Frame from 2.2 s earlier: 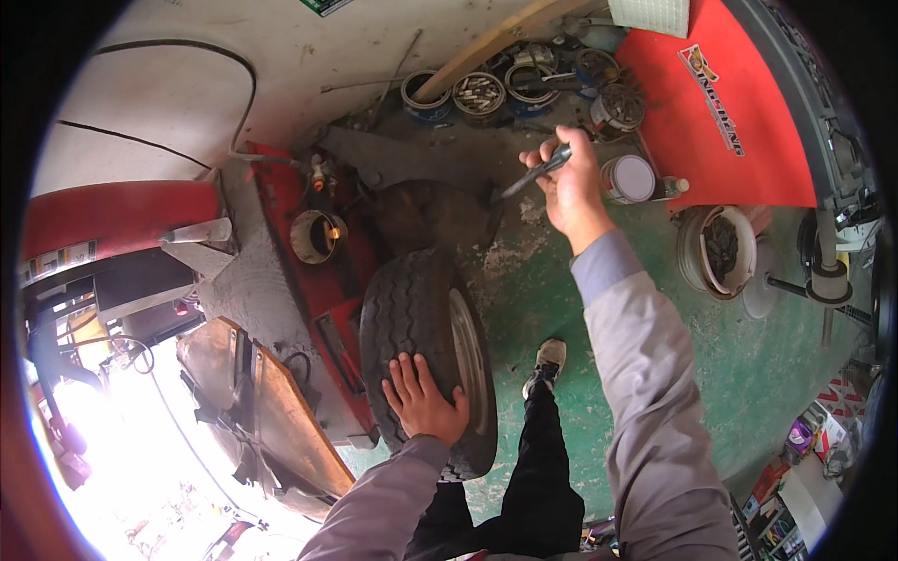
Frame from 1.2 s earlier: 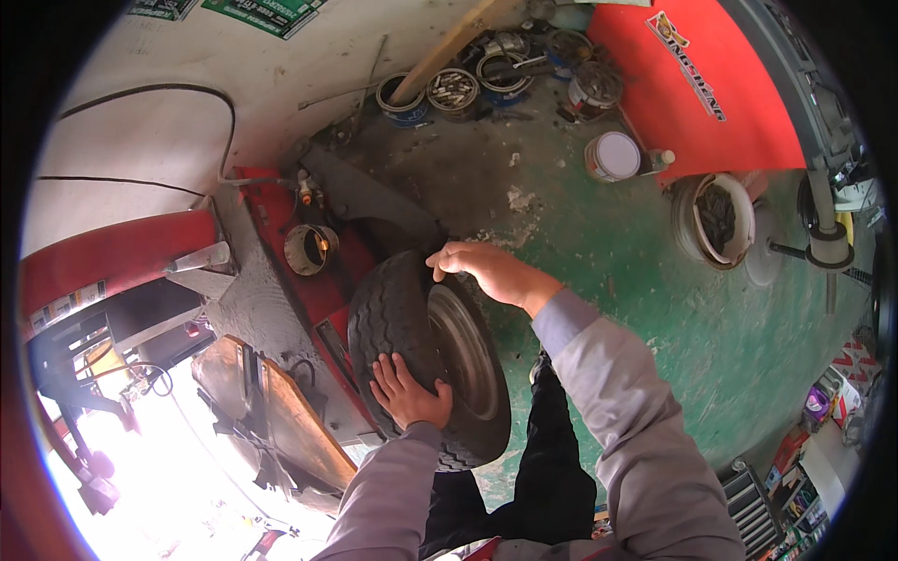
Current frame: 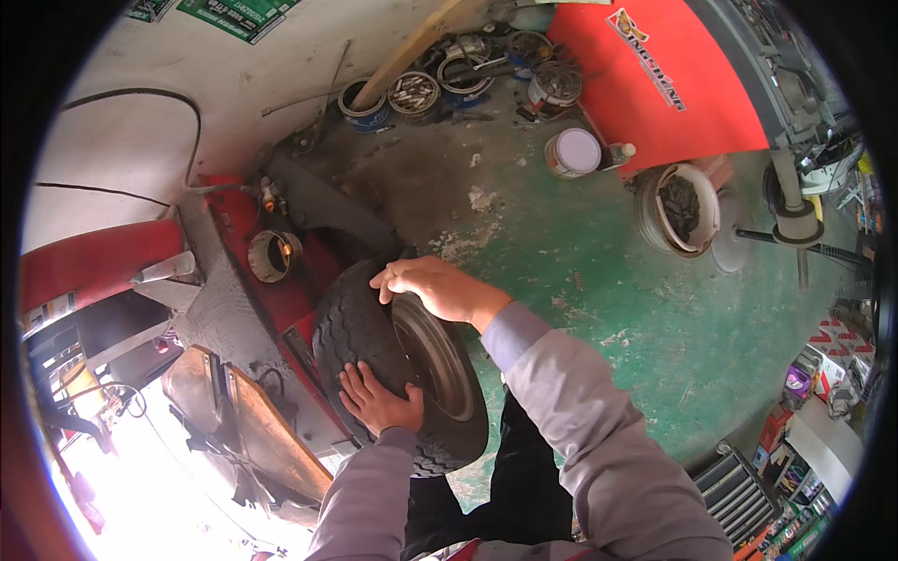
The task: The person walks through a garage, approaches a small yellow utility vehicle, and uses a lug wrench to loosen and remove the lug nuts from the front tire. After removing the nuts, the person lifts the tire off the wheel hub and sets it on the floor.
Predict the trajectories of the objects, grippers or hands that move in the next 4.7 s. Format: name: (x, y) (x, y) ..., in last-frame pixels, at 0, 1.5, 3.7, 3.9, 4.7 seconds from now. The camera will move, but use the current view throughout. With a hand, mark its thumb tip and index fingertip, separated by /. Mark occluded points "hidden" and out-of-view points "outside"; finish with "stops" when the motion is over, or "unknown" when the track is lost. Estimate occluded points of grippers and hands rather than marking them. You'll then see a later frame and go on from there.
black tire on steel rim: (398, 365) (388, 356) (390, 361) (390, 359) (426, 345)
bead breaker arm with metal lever handle: (400, 262) (405, 256) (402, 266) (410, 267) (507, 236)
left hand: (405, 389)/(357, 363) (411, 382)/(364, 354) (407, 383)/(360, 358) (408, 381)/(360, 356) (396, 480)/(382, 467)
right hand: (395, 283)/(387, 303) (416, 263)/(409, 286) (402, 271)/(385, 283) (431, 259)/(410, 267) (487, 403)/(482, 395)

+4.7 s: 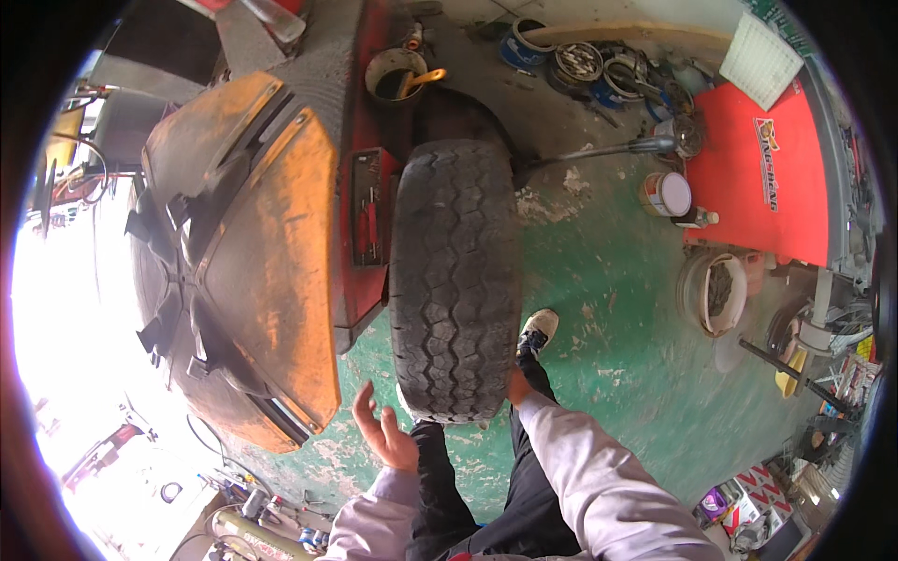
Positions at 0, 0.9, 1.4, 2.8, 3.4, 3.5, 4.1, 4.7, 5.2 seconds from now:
black tire on steel rim: (455, 280) (470, 277) (447, 296) (481, 247) (487, 260) (487, 259) (484, 262) hidden hidden
bead breaker arm with metal lever handle: (589, 153) (589, 153) (589, 153) (579, 151) (572, 155) (572, 154) (567, 144) (570, 142) (574, 141)
left hand: (385, 408)/(368, 384) (399, 360)/(419, 355) (365, 374)/(376, 353) (499, 279)/(476, 211) (481, 291)/(459, 227) (480, 292)/(458, 228) (476, 297)/(455, 229) unknown
right hand: (488, 371)/(483, 362) (501, 357)/(483, 351) (506, 311)/(466, 331) (634, 122)/(622, 140) (605, 127)/(575, 144) (603, 129)/(573, 145) (596, 130)/(561, 131) (590, 134)/(556, 138) (590, 136)/(557, 145)

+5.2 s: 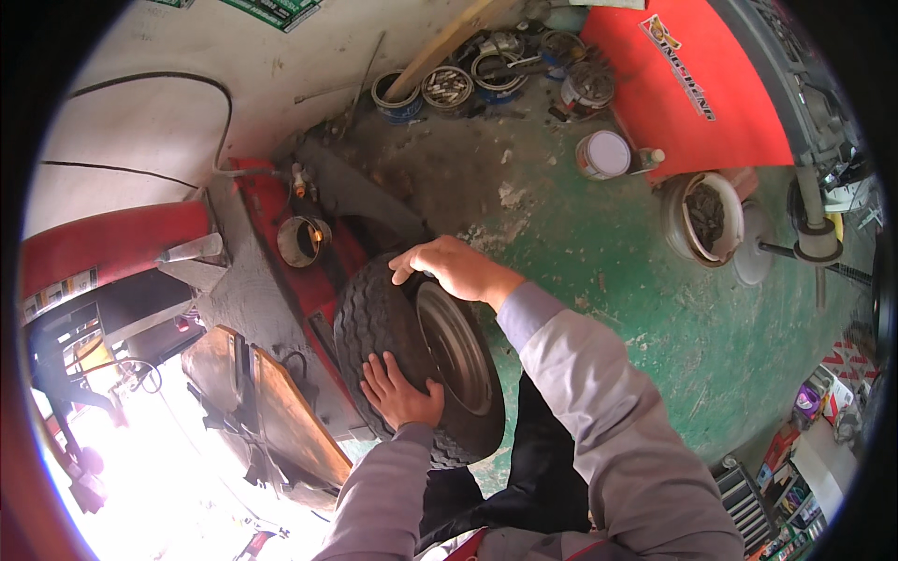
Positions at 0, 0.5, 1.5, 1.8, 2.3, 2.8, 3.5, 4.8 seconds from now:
black tire on steel rim: hidden (418, 355) (416, 353) (417, 354) (414, 353) (407, 354) (473, 325) (440, 367)
bead breaker arm with metal lever handle: (421, 250) (422, 247) (432, 246) (434, 246) (426, 244) (439, 253) stops
right hand: (415, 259)/(399, 279) (418, 251)/(401, 272) (420, 265)/(408, 287) (418, 265)/(409, 286) (423, 260)/(412, 271) (488, 351)/(497, 350) (506, 393)/(506, 385) (492, 395)/(470, 404)

